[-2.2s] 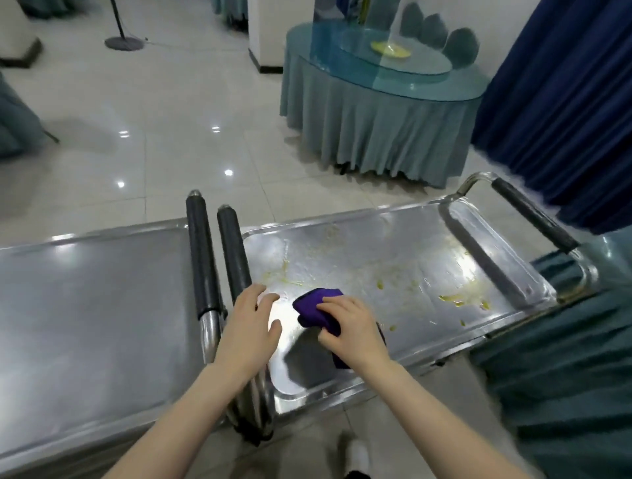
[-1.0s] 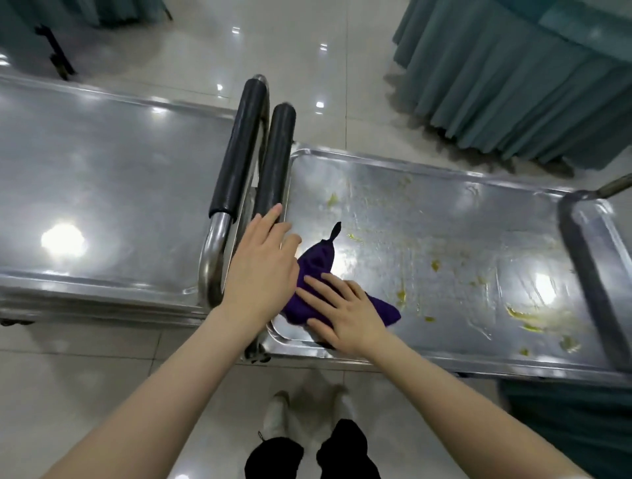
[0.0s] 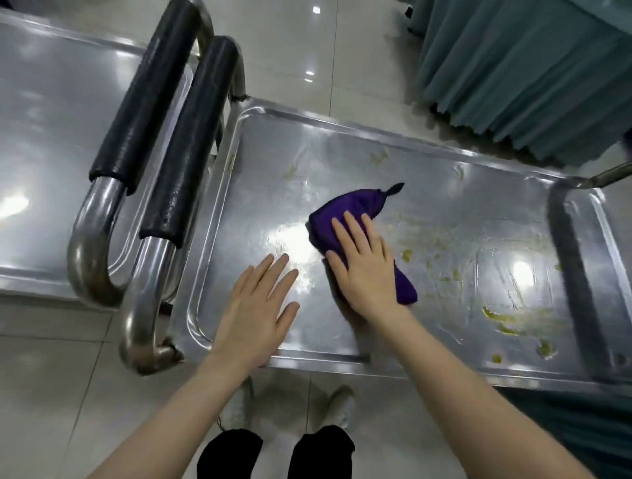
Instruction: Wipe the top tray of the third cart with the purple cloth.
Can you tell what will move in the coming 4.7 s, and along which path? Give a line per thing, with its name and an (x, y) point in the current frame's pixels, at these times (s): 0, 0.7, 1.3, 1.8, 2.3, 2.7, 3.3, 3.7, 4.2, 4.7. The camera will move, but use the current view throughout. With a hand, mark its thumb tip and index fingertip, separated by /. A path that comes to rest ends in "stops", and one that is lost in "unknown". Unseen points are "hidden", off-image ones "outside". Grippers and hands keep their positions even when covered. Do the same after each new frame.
purple cloth: (354, 237) (388, 298) (437, 268) (468, 217) (482, 235) (499, 320) (554, 328) (556, 245) (585, 251) (611, 312)
left hand: (295, 299)/(292, 270) (309, 289)/(306, 271) (383, 294)/(380, 271) (409, 301)/(398, 275) (408, 300)/(396, 275) (408, 302)/(400, 275) (505, 309)/(496, 287) (506, 312)/(495, 290) (504, 311)/(495, 289) (513, 313)/(497, 290)
right hand: (330, 251)/(338, 220) (367, 321)/(370, 285) (414, 287)/(419, 256) (446, 221)/(453, 199) (461, 243)/(467, 218) (478, 339)/(483, 305) (532, 344)/(535, 311) (538, 251)/(543, 227) (568, 251)/(574, 231) (588, 317)/(593, 292)

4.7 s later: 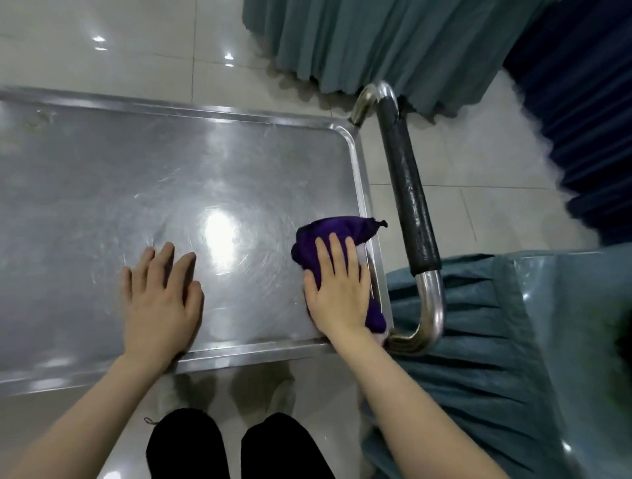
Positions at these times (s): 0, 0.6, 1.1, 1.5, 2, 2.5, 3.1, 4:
purple cloth: (338, 262) (343, 277) (308, 213) (301, 146) (232, 182) (170, 243) (107, 206) outside
left hand: (191, 285)/(187, 260) (192, 283)/(186, 260) (183, 268)/(184, 253) (180, 210)/(187, 193) (160, 199)/(171, 191) (102, 204)/(111, 191) outside/(16, 196) outside
right hand: (310, 273)/(323, 242) (317, 289)/(331, 258) (285, 228)/(295, 200) (278, 150)/(295, 129) (209, 204)/(213, 171) (148, 284)/(143, 241) (80, 240)/(84, 201) outside

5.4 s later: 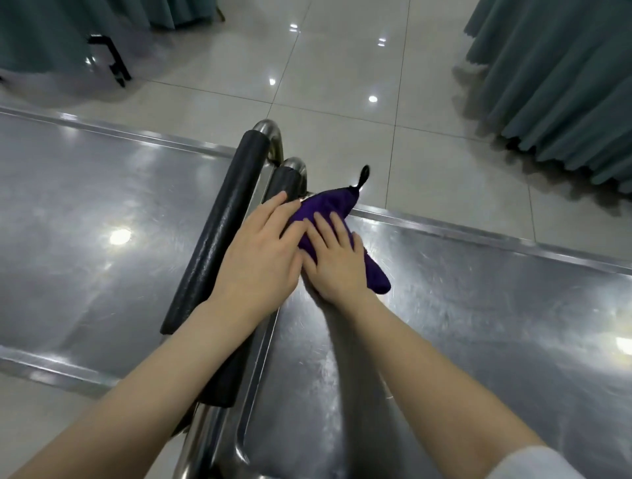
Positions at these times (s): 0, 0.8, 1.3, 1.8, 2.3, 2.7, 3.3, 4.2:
purple cloth: (334, 232) (334, 264) (343, 265) (344, 247) (333, 238) (457, 269) (400, 263) (596, 298)
left hand: (295, 243)/(300, 224) (295, 243)/(301, 228) (294, 244)/(299, 234) (291, 244)/(299, 236) (292, 244)/(298, 232) (288, 250)/(294, 237) (287, 248)/(295, 230) (376, 266)/(374, 245)
right hand: (302, 250)/(309, 222) (297, 253)/(306, 231) (337, 244)/(351, 220) (308, 239)/(328, 211) (306, 239)/(323, 218) (435, 266)/(454, 248) (380, 261)/(394, 237) (579, 280)/(608, 273)

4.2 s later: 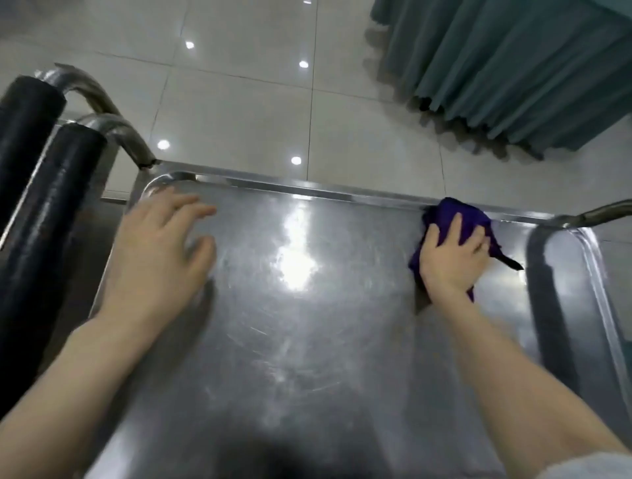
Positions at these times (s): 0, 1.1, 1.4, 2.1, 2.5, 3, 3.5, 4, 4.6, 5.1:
purple cloth: (454, 242) (473, 266) (560, 275) (547, 339) (555, 388) (437, 438) (504, 418) (505, 367) (207, 398) (184, 341)
left hand: (203, 237)/(205, 213) (417, 272)/(412, 252) (434, 321)/(430, 292) (414, 372)/(411, 339) (378, 397)/(383, 359) (370, 470)/(383, 421) outside/(324, 438) (191, 443)/(165, 410) (108, 423)/(96, 383) (97, 428)/(76, 385)
right hand: (439, 228)/(464, 218) (459, 267)/(469, 238) (544, 266)/(559, 247) (529, 332)/(549, 311) (545, 388)/(562, 361) (412, 445)/(421, 394) (482, 405)/(507, 377) (491, 366)/(500, 335) (180, 411)/(186, 362) (157, 346)/(171, 306)

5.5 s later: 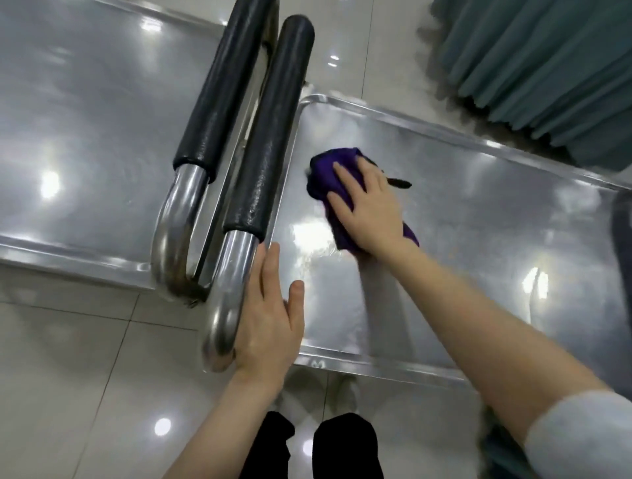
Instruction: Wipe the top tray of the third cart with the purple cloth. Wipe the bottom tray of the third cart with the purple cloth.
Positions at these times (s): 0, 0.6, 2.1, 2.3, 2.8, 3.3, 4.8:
purple cloth: (353, 198) (379, 296) (427, 418) (401, 403) (332, 336) (319, 290) (282, 282)
left hand: (294, 272)/(270, 242) (298, 276)/(276, 242) (318, 457)/(313, 426) (302, 423)/(298, 397) (291, 343)/(288, 324) (295, 328)/(290, 305) (282, 323)/(273, 302)
right hand: (333, 193)/(341, 164) (359, 301)/(360, 265) (416, 433)/(424, 403) (388, 415)/(395, 387) (316, 340)/(315, 317) (306, 293)/(304, 272) (273, 288)/(271, 267)

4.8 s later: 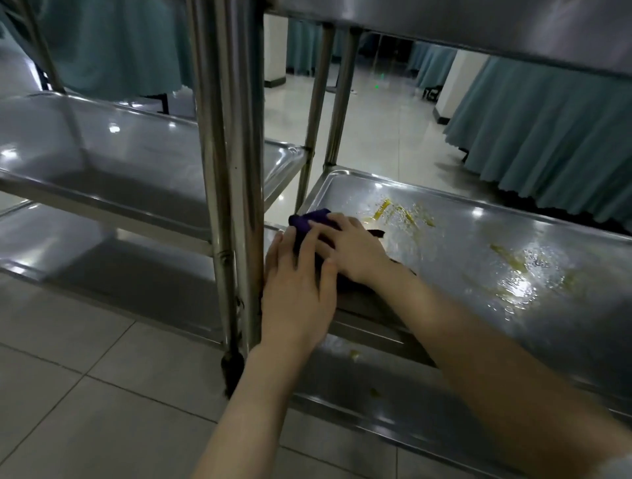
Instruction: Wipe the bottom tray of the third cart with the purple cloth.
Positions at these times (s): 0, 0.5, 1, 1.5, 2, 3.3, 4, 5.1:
purple cloth: (326, 242) (382, 238) (440, 262) (471, 324) (508, 332) (608, 354) outside outside
left hand: (326, 258)/(314, 226) (361, 274)/(341, 240) (393, 260)/(391, 233) (418, 281)/(418, 267) (427, 278)/(424, 274) (550, 305)/(547, 280) (617, 332)/(590, 320) outside
right hand: (313, 240)/(311, 221) (365, 223)/(370, 214) (422, 245)/(422, 230) (447, 307)/(438, 273) (481, 320)/(467, 284) (587, 344)/(563, 303) outside/(624, 309) outside

